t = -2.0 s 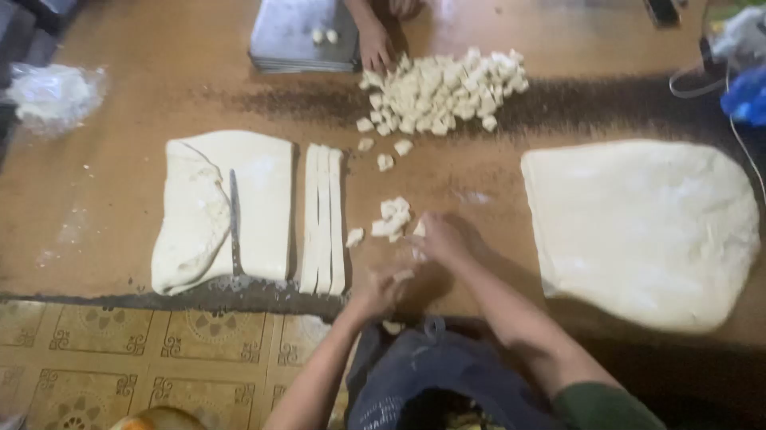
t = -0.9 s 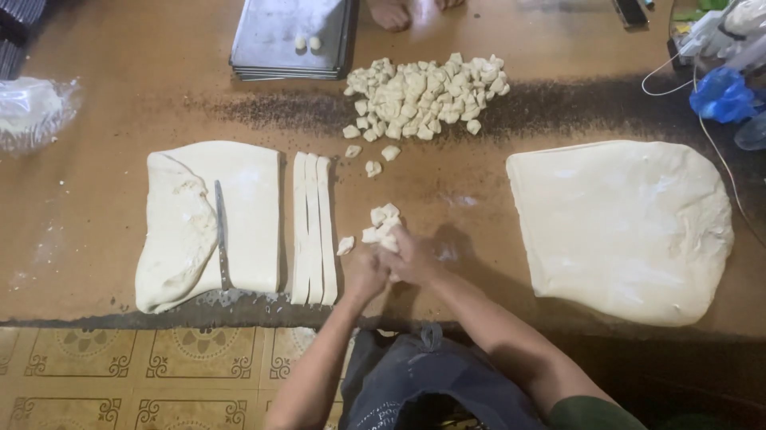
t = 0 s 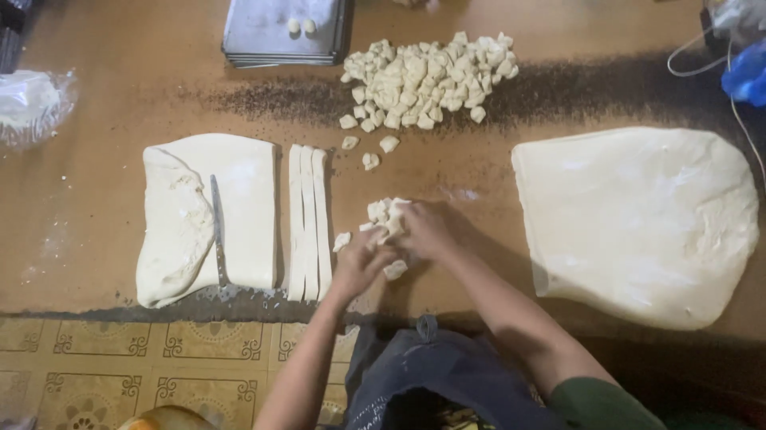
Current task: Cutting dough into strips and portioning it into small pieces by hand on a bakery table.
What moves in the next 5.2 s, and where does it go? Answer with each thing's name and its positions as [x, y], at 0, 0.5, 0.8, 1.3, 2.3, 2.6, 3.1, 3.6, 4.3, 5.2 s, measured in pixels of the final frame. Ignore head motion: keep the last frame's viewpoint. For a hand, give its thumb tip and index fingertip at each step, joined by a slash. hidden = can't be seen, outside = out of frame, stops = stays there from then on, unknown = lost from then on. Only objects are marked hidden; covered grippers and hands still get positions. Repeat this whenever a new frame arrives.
long dough strip: [322, 223] [322, 223] [322, 223] [322, 223] [330, 215] [330, 227] [457, 236] [377, 302] [361, 297] [363, 291]
left hand: [401, 261]/[394, 234] [409, 268]/[405, 271] [398, 252]/[398, 224] [372, 266]/[350, 241] [333, 257]/[335, 241] [343, 266]/[322, 233] [372, 290]/[368, 269] [440, 286]/[443, 279] [404, 261]/[408, 266] [438, 291]/[438, 293]
right hand: [391, 243]/[392, 210] [407, 232]/[410, 216] [399, 254]/[390, 236] [400, 262]/[406, 213] [310, 149]/[322, 140] [332, 224]/[331, 206] [536, 201]/[552, 194] [409, 310]/[416, 311] [396, 265]/[402, 253] [428, 248]/[439, 236]

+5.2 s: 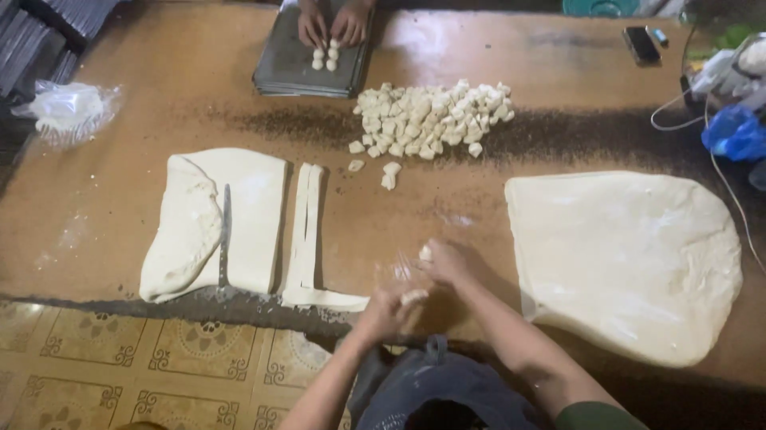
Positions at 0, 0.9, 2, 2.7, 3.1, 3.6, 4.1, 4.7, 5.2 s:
long dough strip: [353, 303] [336, 301] [330, 302] [326, 304] [332, 296] [334, 297] [370, 293] [376, 284] [397, 286]
left hand: [422, 301]/[422, 303] [393, 278]/[398, 253] [371, 299]/[377, 248] [368, 299]/[372, 249] [387, 284]/[382, 303] [383, 288]/[380, 262] [373, 290]/[379, 245] [378, 292]/[375, 251] [402, 289]/[407, 292]
right hand: [417, 264]/[429, 255] [385, 274]/[379, 268] [377, 282]/[379, 266] [364, 296]/[368, 289] [382, 264]/[393, 238] [367, 275]/[366, 263] [382, 272]/[384, 252] [383, 277]/[393, 253] [393, 262]/[409, 253]

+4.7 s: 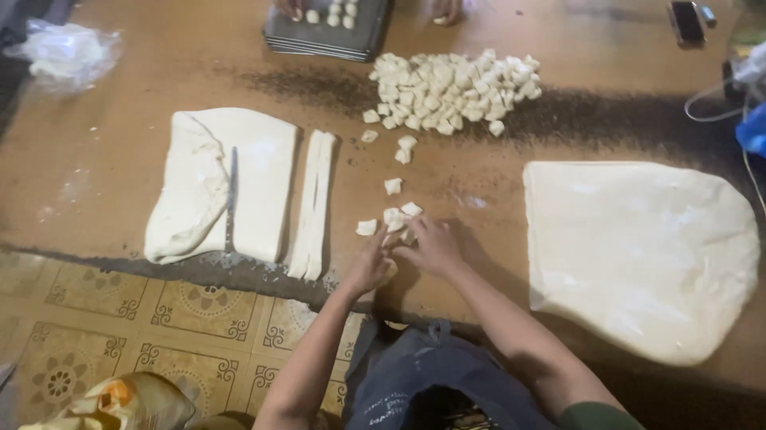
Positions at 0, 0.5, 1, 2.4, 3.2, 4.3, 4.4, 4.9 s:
long dough strip: [385, 257] [405, 261] [398, 247] [403, 242] [422, 262] hidden hidden hidden
handful of small dough pieces: [394, 217] [394, 217] [394, 217] [394, 217] [394, 217] [394, 217] [394, 217] [418, 154]
left hand: [389, 266]/[388, 224] [414, 264]/[418, 268] [405, 249]/[401, 254] [404, 251]/[413, 222] [416, 276]/[417, 222] [380, 245]/[375, 245] [347, 261]/[332, 237] [424, 160]/[417, 135]
right hand: [395, 251]/[406, 227] [405, 236]/[421, 228] [395, 231]/[405, 231] [405, 250]/[402, 236] [416, 272]/[420, 264] [397, 242]/[409, 201] [402, 240]/[412, 205] [421, 176]/[423, 144]

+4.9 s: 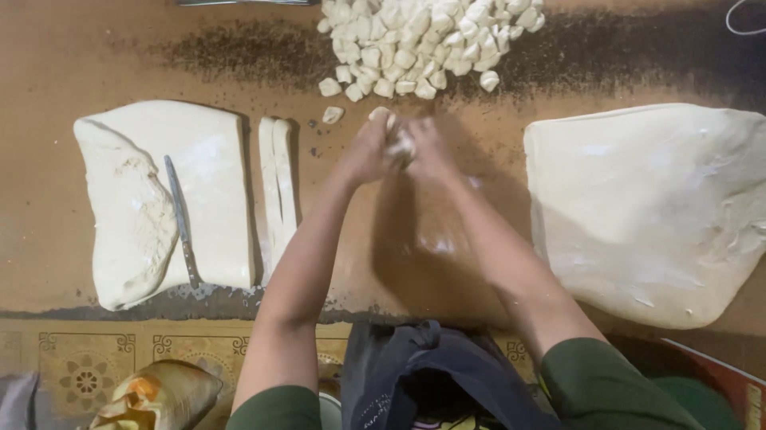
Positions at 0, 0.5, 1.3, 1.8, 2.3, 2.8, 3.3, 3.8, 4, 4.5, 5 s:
long dough strip: [286, 191] [286, 191] [301, 199] [444, 249] [422, 297] [321, 286] [288, 259] [312, 253] [306, 264] [301, 238] [310, 245]
left hand: [408, 160]/[396, 128] [387, 223]/[383, 221] [265, 175]/[265, 151] [326, 284]/[314, 252] [337, 364]/[337, 363] [375, 345]/[383, 325] [349, 299]/[349, 279] [379, 335]/[387, 324] [349, 318]/[375, 269] [370, 311]/[372, 295] [386, 325]/[394, 316]
right hand: [406, 167]/[404, 127] [423, 194]/[421, 177] [274, 155]/[285, 157] [553, 309]/[563, 309] [526, 292]/[554, 284] [291, 389]/[298, 389] [327, 323]/[335, 294] [398, 268]/[409, 256] [342, 321]/[351, 312] [381, 291]/[382, 239] [381, 259]/[394, 255]

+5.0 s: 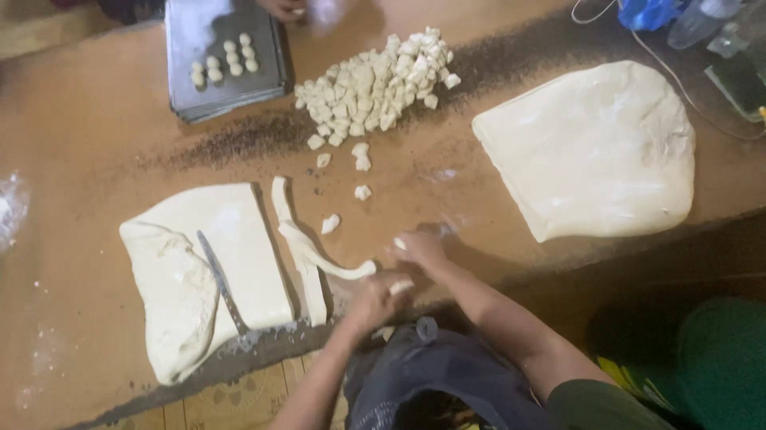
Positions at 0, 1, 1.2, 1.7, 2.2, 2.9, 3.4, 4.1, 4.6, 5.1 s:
long dough strip: [329, 266] [320, 262] [326, 266] [332, 271] [325, 268] [327, 263] [316, 251] [317, 249] [371, 244] [385, 249]
left hand: [413, 287]/[417, 278] [370, 256]/[377, 239] [391, 269]/[388, 274] [401, 278]/[401, 273] [385, 249]/[385, 255] [382, 255]/[382, 261] [357, 246]/[360, 227] [363, 250]/[363, 222] [378, 256]/[380, 243] [381, 259]/[380, 268]
right hand: [392, 250]/[402, 246] [365, 253]/[366, 245] [381, 238]/[397, 238] [385, 236]/[397, 224] [368, 243]/[378, 236] [373, 229]/[385, 228] [354, 237]/[350, 230] [357, 248]/[351, 223] [371, 245]/[386, 211] [380, 229]/[397, 235]

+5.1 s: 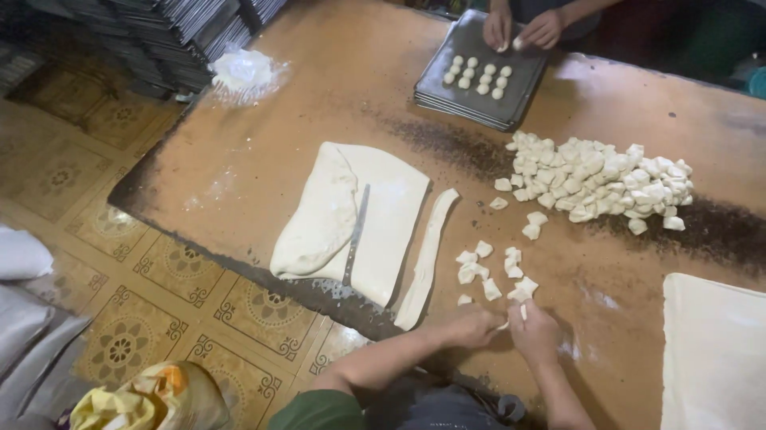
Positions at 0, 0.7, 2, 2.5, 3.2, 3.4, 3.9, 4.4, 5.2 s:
long dough strip: [507, 324] [508, 340] [512, 350] [526, 339] [521, 337] hidden hidden hidden hidden
long dough strip: [426, 258] [426, 258] [426, 258] [426, 258] [426, 258] [426, 258] [426, 258] [426, 258] [478, 303]
handful of small dough pieces: [494, 272] [494, 272] [494, 272] [494, 272] [494, 272] [501, 287] [501, 246] [620, 151] hidden
left hand: [500, 330]/[493, 336] [515, 351]/[530, 348] [515, 359]/[526, 360] [524, 357]/[519, 357] [519, 352]/[501, 352] [522, 332]/[515, 298] [516, 211]/[501, 190] [527, 188]/[523, 188] [431, 302]/[414, 256]
right hand: [515, 304]/[525, 320] [515, 304]/[528, 307] [510, 314]/[520, 314] [527, 328]/[533, 328] [526, 308]/[532, 315] [519, 329]/[546, 297] [501, 251]/[528, 218] [551, 182]/[569, 168] [541, 293]/[543, 278]

